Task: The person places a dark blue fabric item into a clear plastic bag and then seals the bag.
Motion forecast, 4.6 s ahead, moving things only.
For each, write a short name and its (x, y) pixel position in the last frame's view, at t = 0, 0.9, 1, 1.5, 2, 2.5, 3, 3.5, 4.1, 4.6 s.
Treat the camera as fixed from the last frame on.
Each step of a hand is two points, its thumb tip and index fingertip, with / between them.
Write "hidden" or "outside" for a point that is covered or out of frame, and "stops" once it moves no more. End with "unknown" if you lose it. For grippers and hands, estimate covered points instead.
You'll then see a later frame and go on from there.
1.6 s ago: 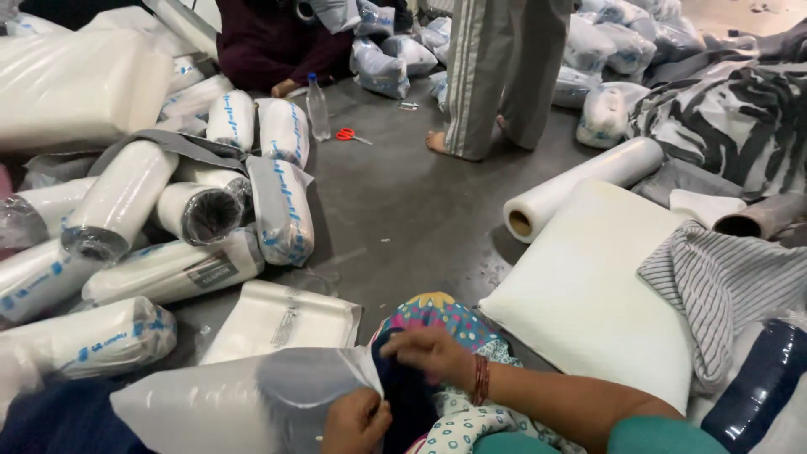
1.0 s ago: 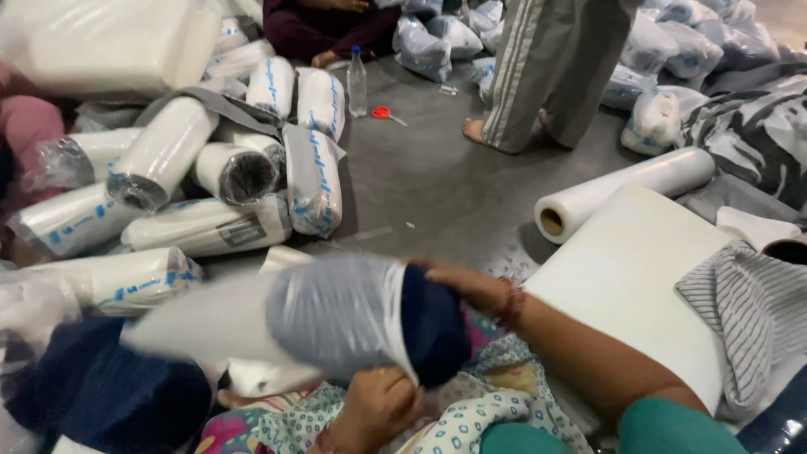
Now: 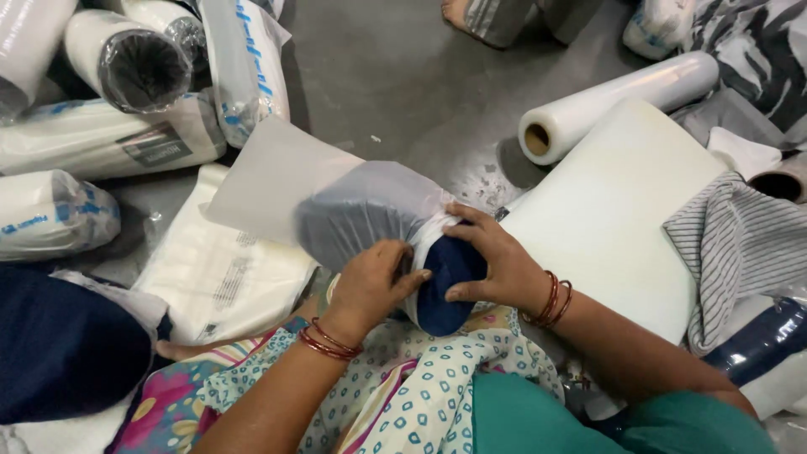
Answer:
dark blue fabric cushion: (393, 240) (381, 240) (378, 241) (363, 242) (361, 241) (339, 236) (320, 282) (286, 316) (286, 304) (279, 300)
translucent plastic bag: (328, 208) (321, 193) (319, 199) (302, 205) (301, 211) (297, 217) (257, 269) (214, 303) (229, 286) (219, 286)
left hand: (426, 275)/(405, 257) (389, 275)/(376, 280) (392, 276)/(378, 281) (430, 305)/(418, 302) (446, 319)/(436, 318) (396, 295)/(385, 294) (310, 270)/(305, 257) (287, 330)/(274, 322) (308, 344)/(289, 341) (329, 344)/(322, 343)
right hand: (449, 299)/(445, 230) (412, 310)/(410, 268) (411, 313)/(406, 267) (421, 297)/(397, 261) (397, 273)/(384, 228) (355, 277)/(330, 247) (418, 301)/(402, 296) (371, 346)/(339, 321) (348, 360)/(326, 351) (355, 345)/(333, 333)

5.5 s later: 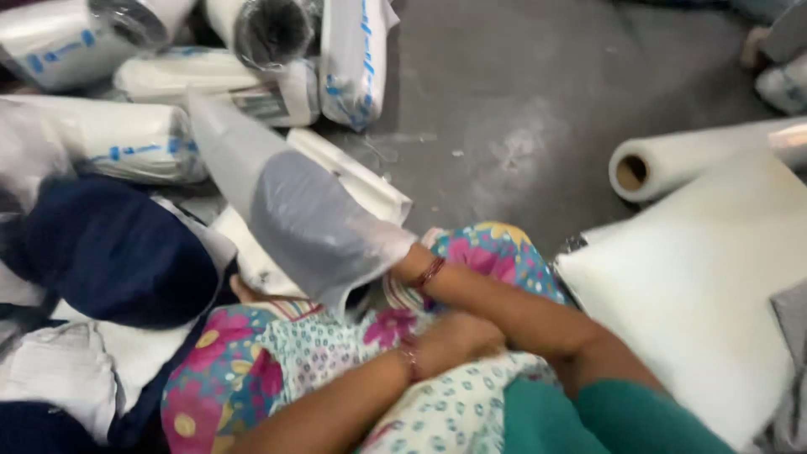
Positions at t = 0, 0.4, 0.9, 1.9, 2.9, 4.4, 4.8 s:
dark blue fabric cushion: (315, 227) (327, 197) (341, 239) (378, 249) (385, 224) (387, 227) (377, 239)
translucent plastic bag: (290, 208) (310, 172) (334, 233) (370, 232) (372, 210) (382, 212) (364, 225)
left hand: (495, 356)/(496, 350) (367, 267)/(350, 236) (390, 247)/(398, 233) (498, 295)/(503, 285) (479, 277)/(476, 273) (422, 255)/(433, 238) (460, 265)/(464, 250)
right hand: (365, 242)/(348, 224) (380, 227)/(368, 210) (414, 269)/(404, 245) (442, 264)/(427, 254) (435, 278)/(425, 262) (438, 260)/(436, 242) (446, 297)/(440, 280)

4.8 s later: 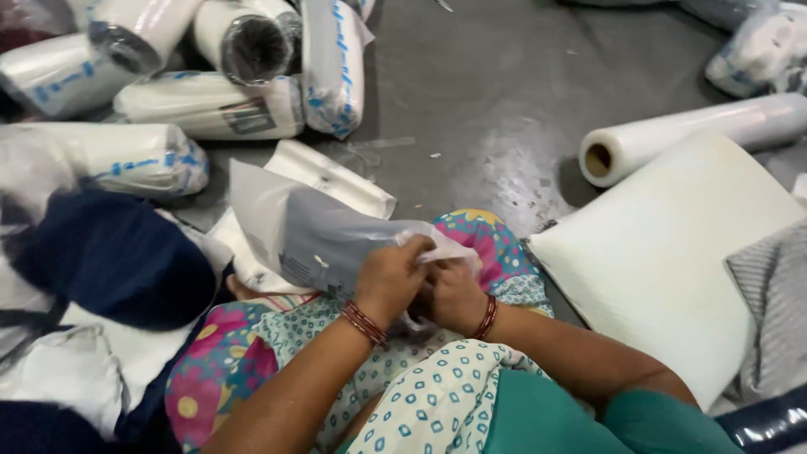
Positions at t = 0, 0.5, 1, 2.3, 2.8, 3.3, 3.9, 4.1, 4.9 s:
dark blue fabric cushion: (347, 246) (347, 247) (352, 221) (343, 222) (330, 208) (331, 208) (342, 207) (340, 224) (324, 237)
translucent plastic bag: (334, 233) (331, 230) (351, 214) (333, 213) (324, 190) (327, 193) (365, 213) (361, 236) (333, 236)
left hand: (426, 264)/(428, 248) (464, 277)/(459, 273) (451, 276)/(451, 275) (445, 254)/(426, 257) (473, 285)/(452, 285) (468, 285)/(458, 282) (400, 240)/(405, 210) (393, 241)/(402, 227) (470, 279)/(468, 275)
right hand: (419, 297)/(412, 281) (427, 274)/(407, 253) (396, 248)/(380, 220) (412, 298)/(399, 288) (404, 277)/(380, 238) (360, 221)/(352, 199) (403, 223)/(400, 215) (400, 256)/(397, 251) (389, 283)/(377, 253)

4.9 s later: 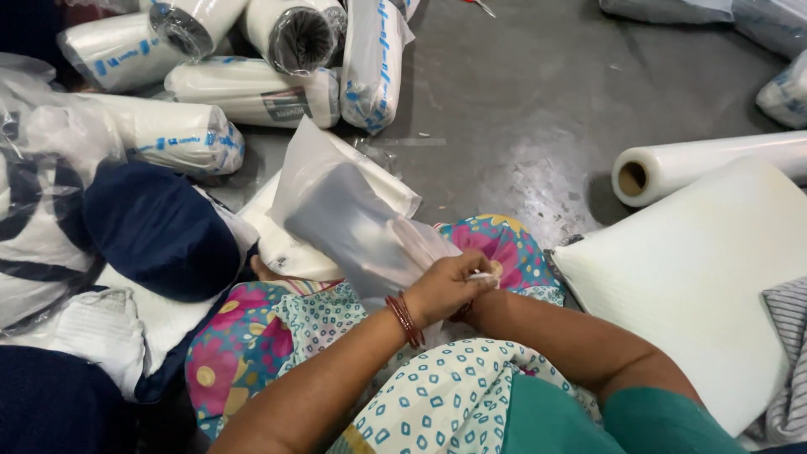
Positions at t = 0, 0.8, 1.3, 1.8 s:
dark blue fabric cushion: (351, 227) (344, 208) (361, 202) (359, 238)
translucent plastic bag: (359, 227) (359, 223) (379, 207) (383, 250)
left hand: (493, 282)/(490, 278) (505, 308)/(505, 310) (494, 268)/(498, 245) (428, 264)/(426, 236)
right hand: (409, 279)/(400, 247) (356, 253)/(374, 203) (368, 230)/(378, 212) (417, 252)/(402, 260)

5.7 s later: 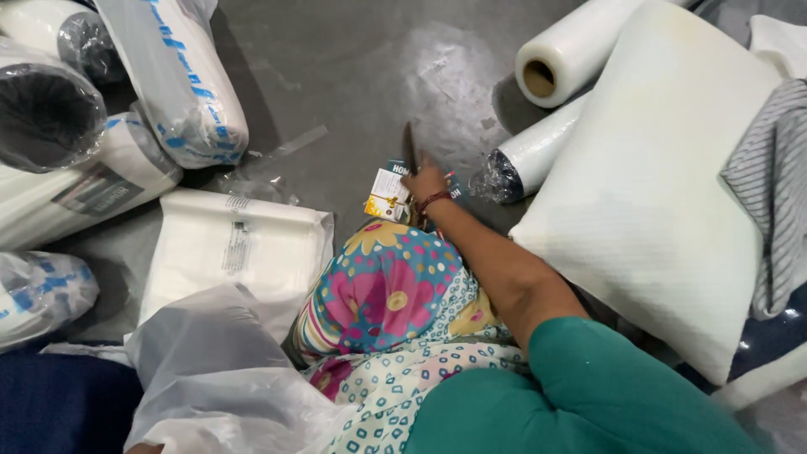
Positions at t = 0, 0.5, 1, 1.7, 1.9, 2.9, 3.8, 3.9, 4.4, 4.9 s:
dark blue fabric cushion: hidden hidden (215, 362) (225, 327) (221, 316) (245, 314) (234, 343) stops
translucent plastic bag: hidden hidden (240, 389) (264, 330) (250, 318) (283, 319) (283, 348) (277, 349) (284, 356) (277, 357)
gold-handled scissors: (412, 164) (451, 146) stops
small printed card: (387, 195) (387, 195) (376, 202) (350, 340) (317, 362) hidden hidden hidden hidden hidden
right hand: (405, 179)/(423, 146) (416, 160)/(420, 150) (384, 202)/(392, 182) (410, 315)/(405, 308) (366, 352)/(332, 340) (297, 309)/(282, 300) (243, 397)/(203, 389) (234, 409)/(188, 402) (235, 441)/(179, 437) (302, 407)/(259, 394)

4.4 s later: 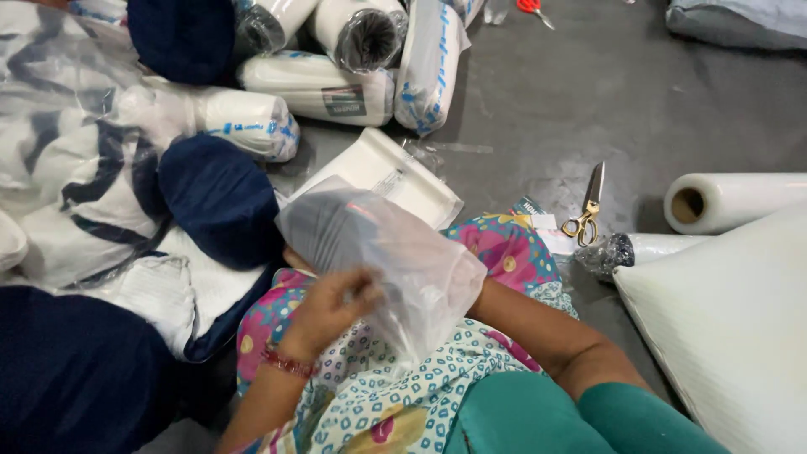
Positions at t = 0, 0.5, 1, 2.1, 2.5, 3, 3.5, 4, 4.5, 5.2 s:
dark blue fabric cushion: (347, 240) (339, 240) (333, 235) (556, 50) (599, 53) stops
translucent plastic bag: (378, 265) (366, 266) (351, 262) (541, 57) (595, 72) stops
translucent plastic bag: (388, 179) (388, 179) (388, 179) (388, 179) (388, 179) (388, 179) (368, 208) (356, 200) (353, 207) (362, 206)
left hand: (385, 300)/(386, 280) (393, 232)/(383, 215) (378, 235)/(373, 221) (271, 261)/(275, 256) (252, 251)/(258, 247) (262, 239)/(270, 235) (281, 245)/(285, 243) (296, 229)/(323, 234) (316, 240)/(318, 243) (358, 234)/(361, 238)
right hand: (361, 267)/(339, 238) (405, 281)/(394, 249) (408, 258)/(402, 225) (471, 168)/(436, 110) outside (369, 249)/(370, 233) (374, 237)/(376, 235) (384, 219)/(389, 215) (391, 236)/(395, 231) (360, 259)/(363, 231)

